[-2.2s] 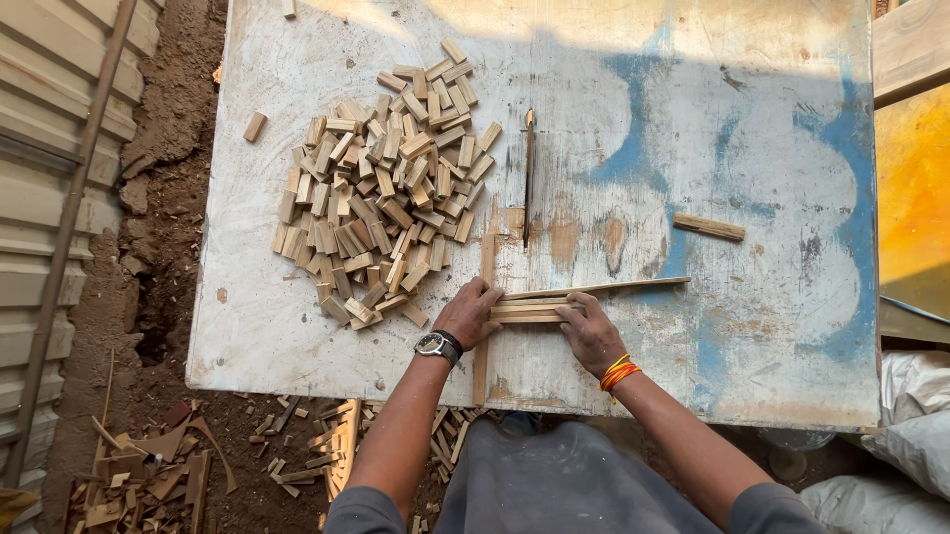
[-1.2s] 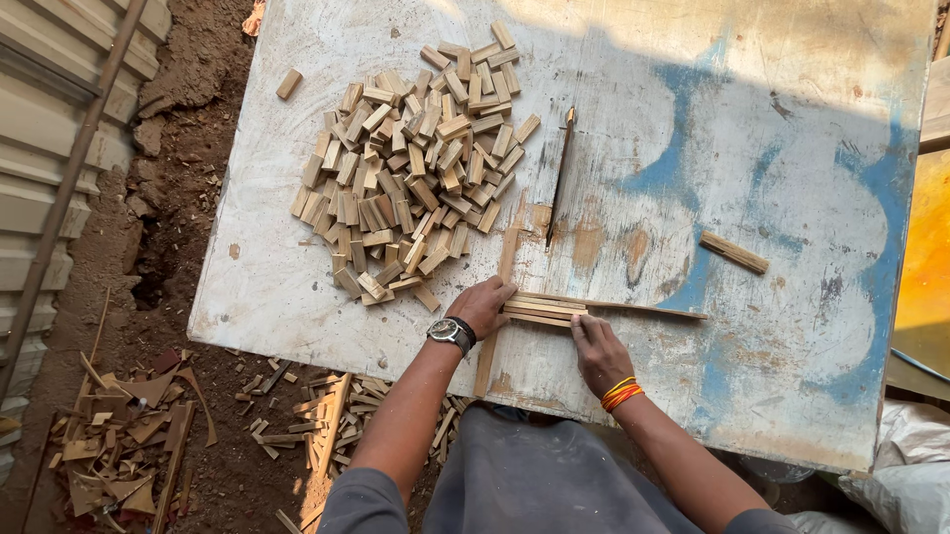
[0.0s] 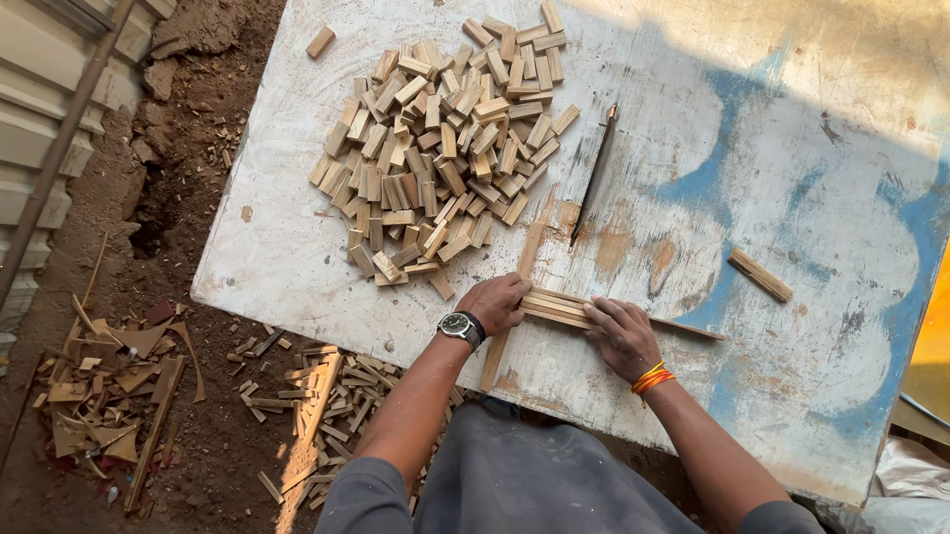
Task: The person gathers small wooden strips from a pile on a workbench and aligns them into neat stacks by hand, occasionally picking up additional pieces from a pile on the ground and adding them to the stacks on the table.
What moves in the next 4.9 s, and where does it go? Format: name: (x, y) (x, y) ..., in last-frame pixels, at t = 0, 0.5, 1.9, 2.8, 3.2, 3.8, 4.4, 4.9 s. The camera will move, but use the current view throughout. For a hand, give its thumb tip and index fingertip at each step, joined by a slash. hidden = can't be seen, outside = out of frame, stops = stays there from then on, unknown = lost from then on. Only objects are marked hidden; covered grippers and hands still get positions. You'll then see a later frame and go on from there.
bundle of thin wooden strips: (560, 309) (562, 304) (573, 273) (587, 230) (601, 219) (552, 298) (558, 265) (566, 241)
long thin wooden strip: (629, 316) (632, 311) (639, 281) (652, 238) (669, 237) (616, 308) (602, 265) (607, 239)
left hand: (517, 313)/(527, 287) (518, 309)/(528, 279) (531, 274)/(539, 248) (545, 232)/(554, 205) (548, 209)/(547, 187) (532, 310)/(540, 271) (537, 270)/(543, 238) (541, 241)/(548, 216)
right hand: (588, 335)/(587, 304) (605, 329)/(592, 308) (603, 303)/(612, 265) (613, 258)/(624, 221) (616, 246)/(630, 210) (561, 320)/(570, 287) (645, 288)/(648, 265) (660, 264)/(651, 244)

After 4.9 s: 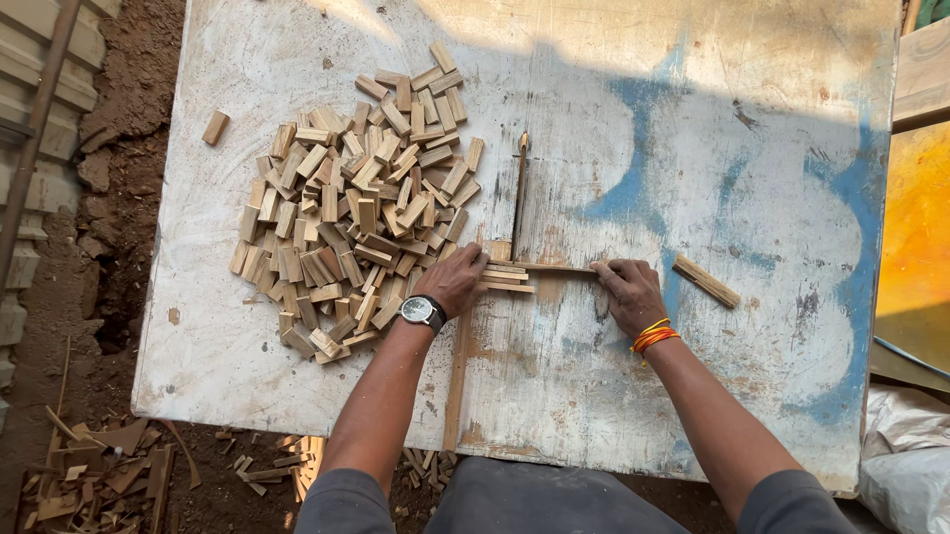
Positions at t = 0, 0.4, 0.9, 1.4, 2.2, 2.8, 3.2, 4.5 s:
long thin wooden strip: (546, 267) (550, 258) (552, 251) (551, 328) (540, 321) (545, 267) (547, 314) (550, 273)
left hand: (481, 282)/(483, 255) (485, 273)/(485, 246) (482, 258)/(481, 243) (390, 211)/(319, 191) (468, 316)/(472, 313) (479, 255)/(480, 262) (472, 286)/(454, 271) (431, 226)/(417, 219)
right hand: (605, 282)/(591, 264) (609, 274)/(595, 255) (607, 262)/(595, 249) (599, 338)/(579, 317) (591, 331)/(591, 317) (595, 272)/(595, 260) (585, 322)/(581, 306) (575, 281)/(574, 271)

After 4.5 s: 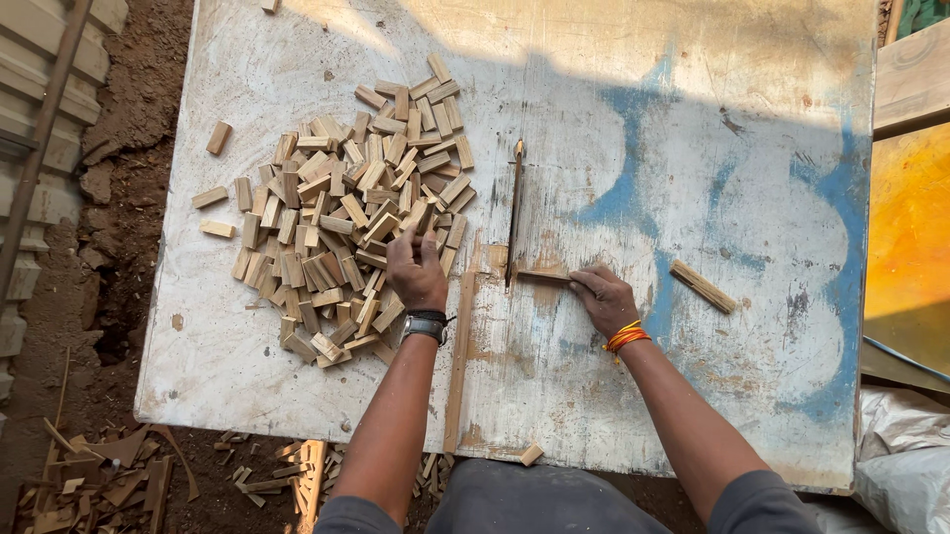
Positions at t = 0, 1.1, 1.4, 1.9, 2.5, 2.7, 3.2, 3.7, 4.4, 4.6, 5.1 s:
long thin wooden strip: (546, 276) (510, 290) (524, 350) (546, 304) (535, 276) (536, 269) (531, 295) (508, 317) (513, 273) (513, 269) (664, 287)
left hand: (430, 231)/(416, 225) (480, 293)/(478, 290) (511, 368)/(509, 360) (462, 388)/(458, 377) (447, 406)/(442, 389) (448, 407)/(442, 389) (447, 388)/(440, 365) (467, 320)/(473, 317) (470, 265)/(477, 267) (471, 257)/(478, 258) (388, 283)/(365, 257)
right hand: (572, 284)/(570, 274) (537, 295)/(551, 276) (532, 351)/(532, 340) (565, 311)/(548, 298) (548, 281)/(547, 271) (549, 274)/(548, 263) (547, 298)/(539, 289) (531, 323)/(531, 310) (533, 278)/(535, 267) (534, 271)/(535, 261) (667, 298)/(678, 291)

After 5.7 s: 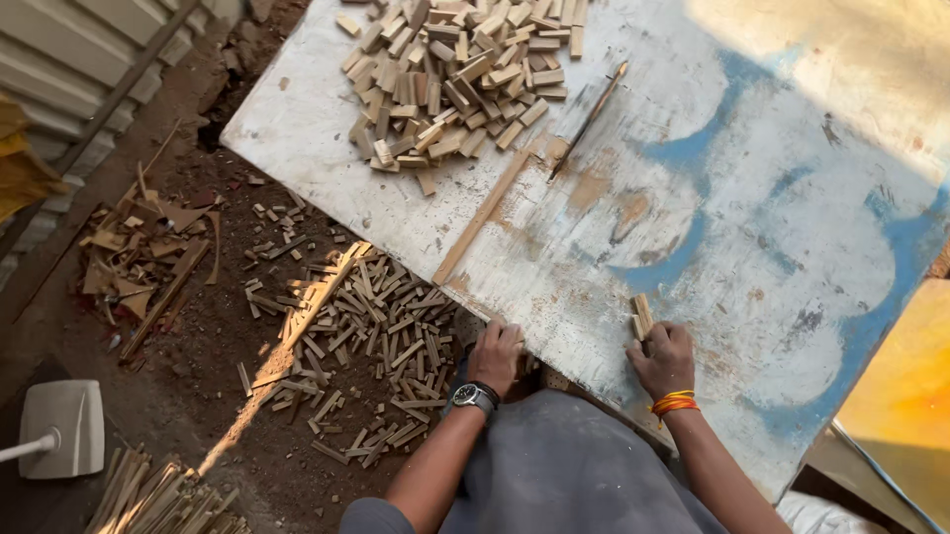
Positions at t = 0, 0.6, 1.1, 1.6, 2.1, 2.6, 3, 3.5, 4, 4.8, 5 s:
pair of short wooden sticks: (643, 317) (509, 469) hidden hidden hidden hidden hidden hidden hidden hidden hidden
bunch of scrap wooden strips: hidden hidden hidden hidden hidden (346, 455) (367, 461) (358, 428) (338, 448) (342, 420) (334, 407)
left hand: (525, 342)/(522, 326) (507, 431)/(511, 431) (426, 473)/(408, 441) outside outside (359, 461)/(355, 445) (369, 460)/(361, 452) (367, 444)/(353, 439) (345, 461)/(338, 459) (344, 430)/(333, 429) (324, 413)/(321, 407)
right hand: (634, 344)/(648, 333) (551, 472)/(546, 432) (566, 526)/(564, 494) outside/(549, 508) (485, 466)/(485, 451) (391, 434)/(384, 427) (377, 441)/(359, 431) (423, 382)/(408, 368) (468, 351)/(456, 333) (474, 348)/(461, 331) (496, 349)/(491, 330)

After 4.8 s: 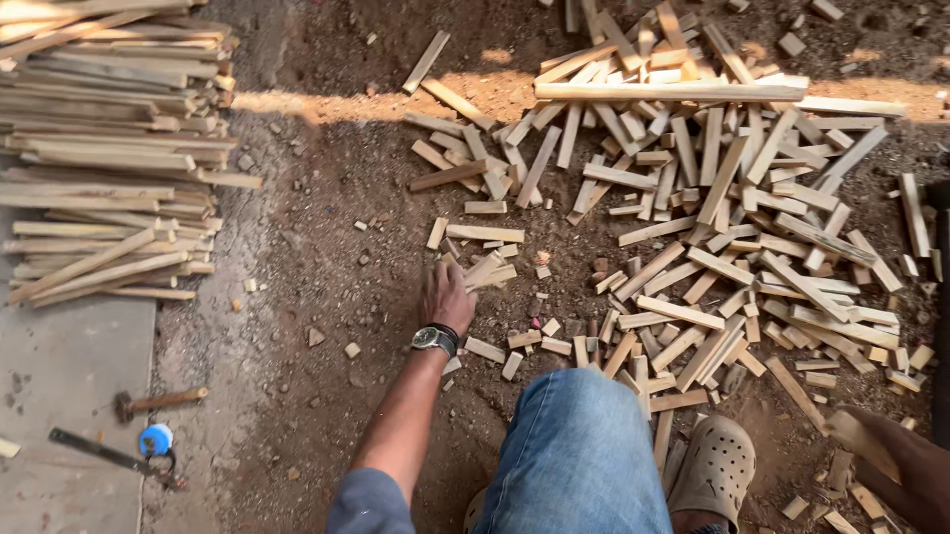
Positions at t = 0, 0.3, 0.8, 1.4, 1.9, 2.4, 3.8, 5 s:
bunch of scrap wooden strips: (481, 273) (491, 245) (476, 151) (573, 225) (875, 366) outside outside (626, 343)
left hand: (469, 290)/(458, 270) (473, 235)/(479, 224) (478, 176)/(446, 149) (563, 220)/(561, 198) (853, 363)/(900, 325) outside (930, 484)/outside (634, 387)/(617, 316)
right hand: (833, 451)/(830, 397) (834, 483)/(842, 441) unknown

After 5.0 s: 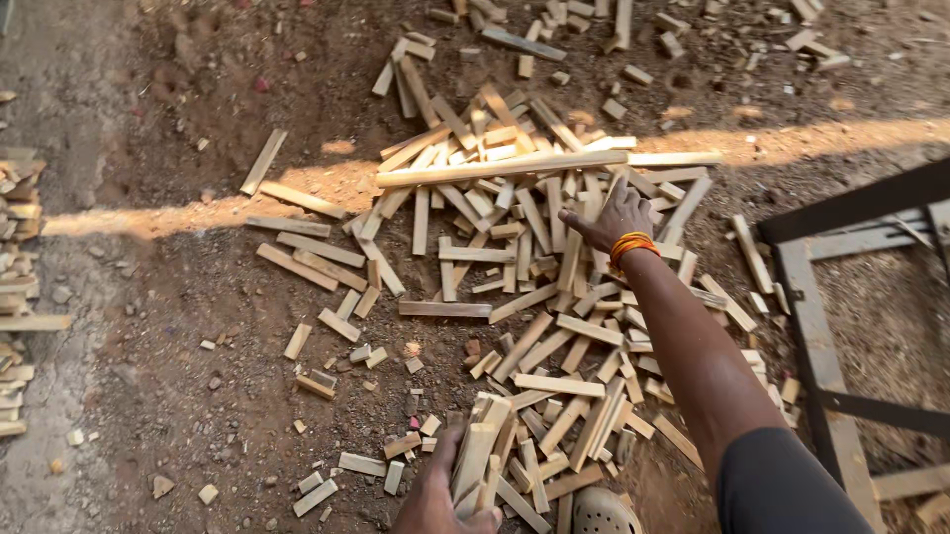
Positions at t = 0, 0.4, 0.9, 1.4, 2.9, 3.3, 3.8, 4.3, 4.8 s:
bunch of scrap wooden strips: (481, 452) (453, 379) (525, 211) (531, 249) (602, 415) outside hidden hidden hidden
handful of wooden strips: (594, 237) (580, 250) (662, 268) (599, 252) hidden hidden hidden hidden hidden
left hand: (490, 506)/(474, 417) (477, 410)/(450, 350) (551, 240)/(504, 202) (535, 284)/(513, 221) (636, 424)/(585, 360) outside unknown
right hand: (546, 216)/(622, 169) (555, 255)/(595, 215) (633, 272)/(654, 247) (590, 273)/(612, 234) (600, 407)/(602, 389) outside unknown

